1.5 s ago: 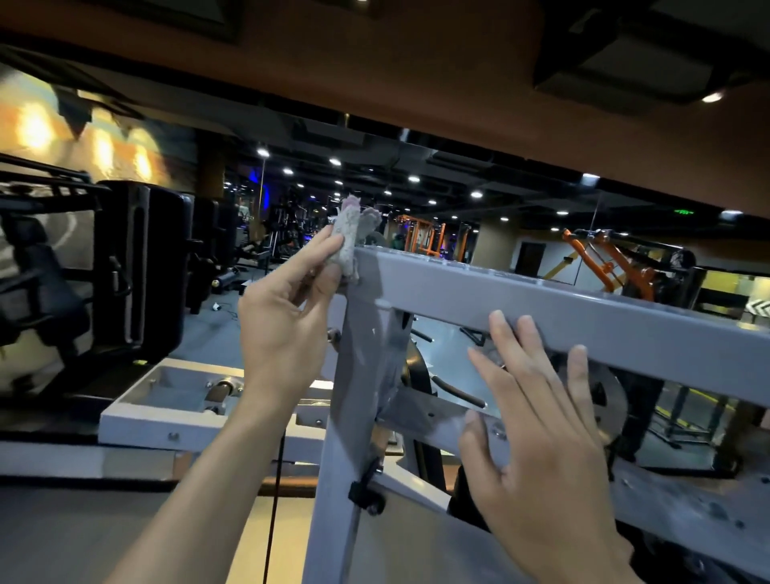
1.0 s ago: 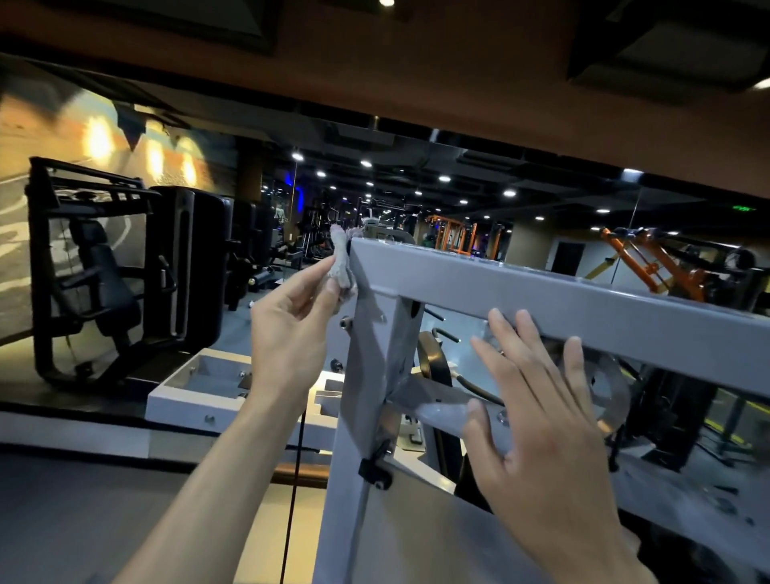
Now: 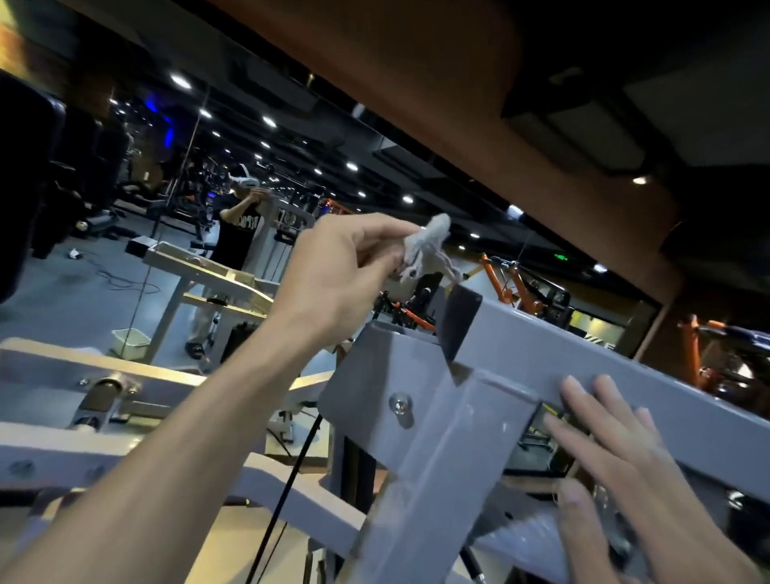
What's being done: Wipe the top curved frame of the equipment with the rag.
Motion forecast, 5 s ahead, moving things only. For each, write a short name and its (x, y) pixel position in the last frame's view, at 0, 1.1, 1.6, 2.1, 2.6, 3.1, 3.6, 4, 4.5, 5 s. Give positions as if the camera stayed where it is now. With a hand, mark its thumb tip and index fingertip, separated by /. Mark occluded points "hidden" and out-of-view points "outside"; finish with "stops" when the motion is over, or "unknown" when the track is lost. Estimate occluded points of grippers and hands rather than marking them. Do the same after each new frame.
small grey rag with pink stripes: (425, 248) (453, 301) (438, 388) (434, 451) (439, 425) (461, 427) (498, 464) (450, 507) (447, 510) (477, 444)
left hand: (402, 255)/(426, 233) (447, 299)/(468, 274) (424, 404)/(445, 379) (413, 467)/(437, 439) (449, 475)/(460, 434) (453, 483)/(488, 461) (496, 513)/(525, 502) (433, 565)/(475, 547) (418, 566)/(468, 553) (458, 503)/(490, 489)

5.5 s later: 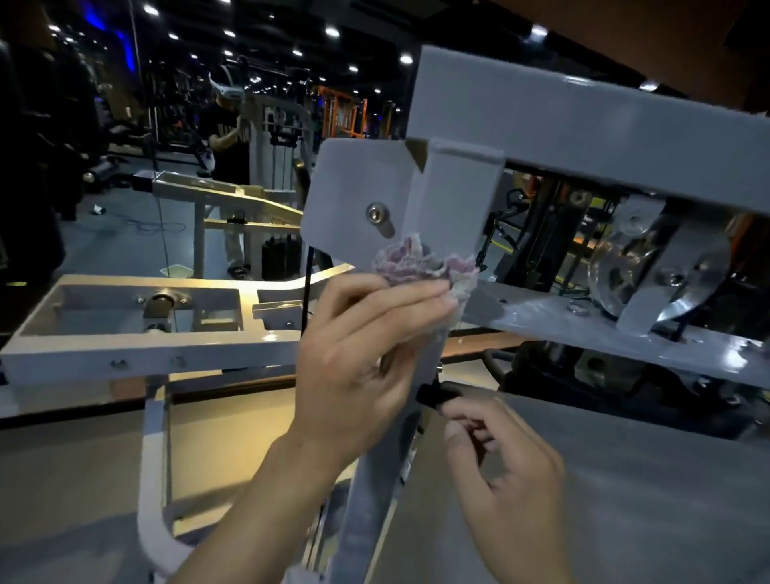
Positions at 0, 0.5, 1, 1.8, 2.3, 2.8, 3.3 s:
small grey rag with pink stripes: (423, 267) (384, 360) (366, 369) (375, 310) (371, 323) (358, 375) (353, 393)
left hand: (421, 316)/(436, 294) (401, 399)/(408, 375) (365, 390)/(362, 354) (371, 329)/(377, 302) (361, 340)/(370, 316) (352, 377)/(363, 353) (348, 403)/(359, 374)
right hand: (452, 427)/(439, 418) (439, 438)/(422, 418) (447, 434)/(417, 424) (446, 425)/(422, 432) (448, 423)/(423, 430) (454, 431)/(426, 430) (426, 439)/(405, 438)

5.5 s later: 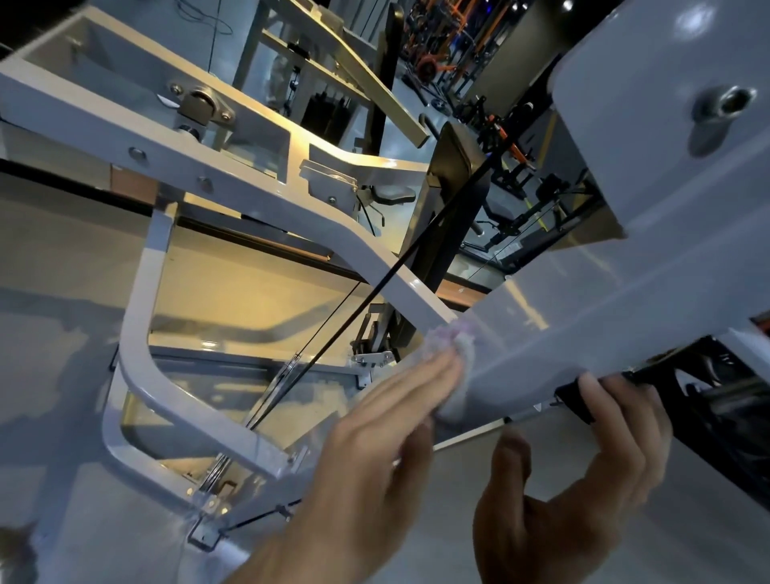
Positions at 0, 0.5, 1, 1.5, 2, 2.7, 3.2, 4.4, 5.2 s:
small grey rag with pink stripes: hidden hidden hidden (494, 309) (437, 345) (419, 353) (387, 368) (310, 429) (343, 425)

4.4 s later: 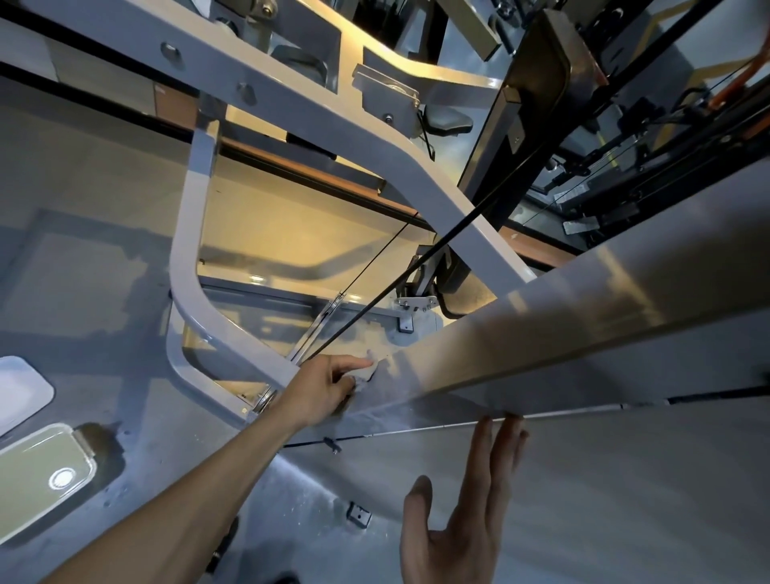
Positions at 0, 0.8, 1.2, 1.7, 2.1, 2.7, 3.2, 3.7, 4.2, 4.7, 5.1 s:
small grey rag with pink stripes: (361, 373) (405, 379) (409, 371) (469, 342) (408, 358) (320, 378) (208, 305) (298, 379) (340, 400) (322, 397) (316, 411)
left hand: (352, 378)/(370, 361) (380, 411)/(414, 373) (384, 398)/(421, 358) (433, 377)/(480, 330) (386, 384)/(418, 349) (293, 406)/(321, 377) (190, 328)/(220, 313) (274, 382)/(304, 366) (315, 403)/(342, 396) (321, 390)/(336, 385) (296, 409)/(329, 402)
right hand: (429, 479)/(486, 413) (430, 488)/(492, 417) (435, 494)/(500, 418) (466, 511)/(520, 431) (488, 497)/(566, 418) (447, 491)/(522, 416) (446, 497)/(513, 427) (446, 496)/(514, 428) (455, 497)/(514, 434) (455, 505)/(526, 443) (462, 512)/(528, 443)

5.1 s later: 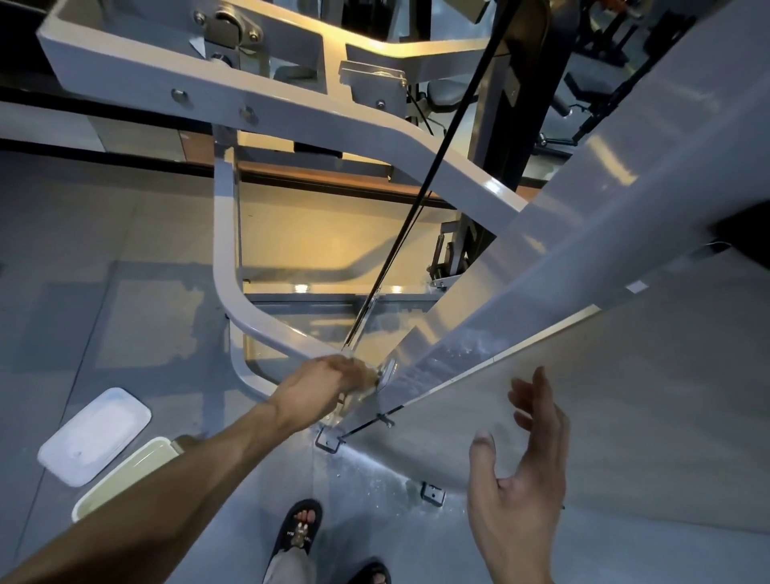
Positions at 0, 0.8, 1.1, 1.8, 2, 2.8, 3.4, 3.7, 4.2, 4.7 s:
small grey rag with pink stripes: (359, 383) (329, 353) (366, 373) (359, 400) (375, 393) (403, 419) (368, 394) (373, 386) (357, 423) (379, 477)
left hand: (341, 384)/(369, 374) (328, 354)/(342, 346) (359, 388)/(373, 373) (351, 397)/(356, 388) (368, 389)/(372, 380) (394, 421)/(389, 410) (366, 386)/(364, 384) (364, 385)/(372, 391) (361, 407)/(364, 404) (376, 457)/(389, 452)
right hand: (488, 436)/(541, 364) (501, 451)/(549, 380) (499, 451)/(549, 384) (457, 462)/(483, 400) (452, 466)/(474, 404) (454, 470)/(477, 411) (464, 476)/(484, 418) (450, 474)/(466, 419) (442, 471)/(453, 424) (395, 473)/(384, 470)

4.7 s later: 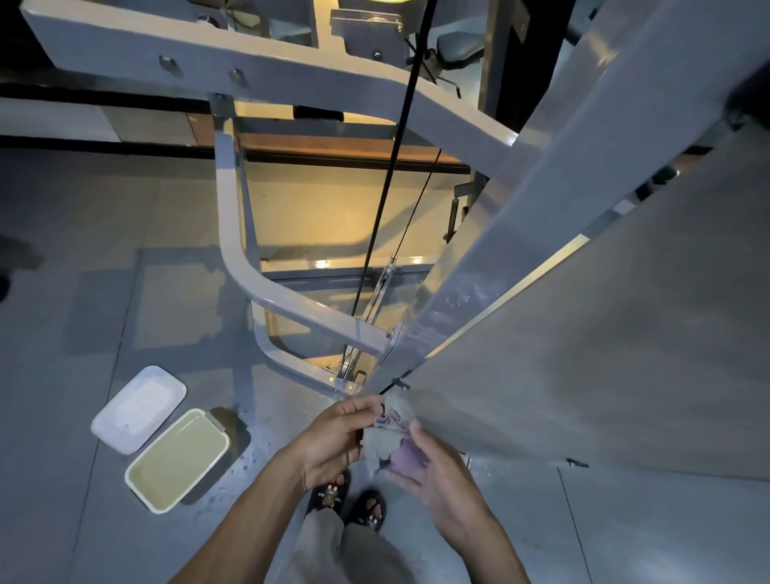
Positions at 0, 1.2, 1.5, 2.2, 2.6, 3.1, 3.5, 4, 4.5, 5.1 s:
small grey rag with pink stripes: (389, 434) (440, 477) (432, 485) (411, 488) (387, 462) (363, 458) (351, 433) (336, 440) (361, 437) (379, 400)
left hand: (385, 414)/(399, 410) (438, 509)/(444, 466) (430, 460)/(429, 480) (402, 477)/(398, 504) (390, 478)/(394, 479) (355, 431)/(362, 451) (344, 417)/(344, 417) (325, 467)/(338, 435) (359, 425)/(356, 433) (354, 385)/(363, 382)
right hand: (404, 429)/(394, 427) (460, 448)/(449, 457) (436, 494)/(430, 447) (441, 441)/(411, 430) (395, 476)/(391, 448) (383, 438)/(373, 440) (364, 427)/(363, 434) (329, 452)/(348, 416) (368, 439)/(364, 433) (381, 405)/(380, 399)

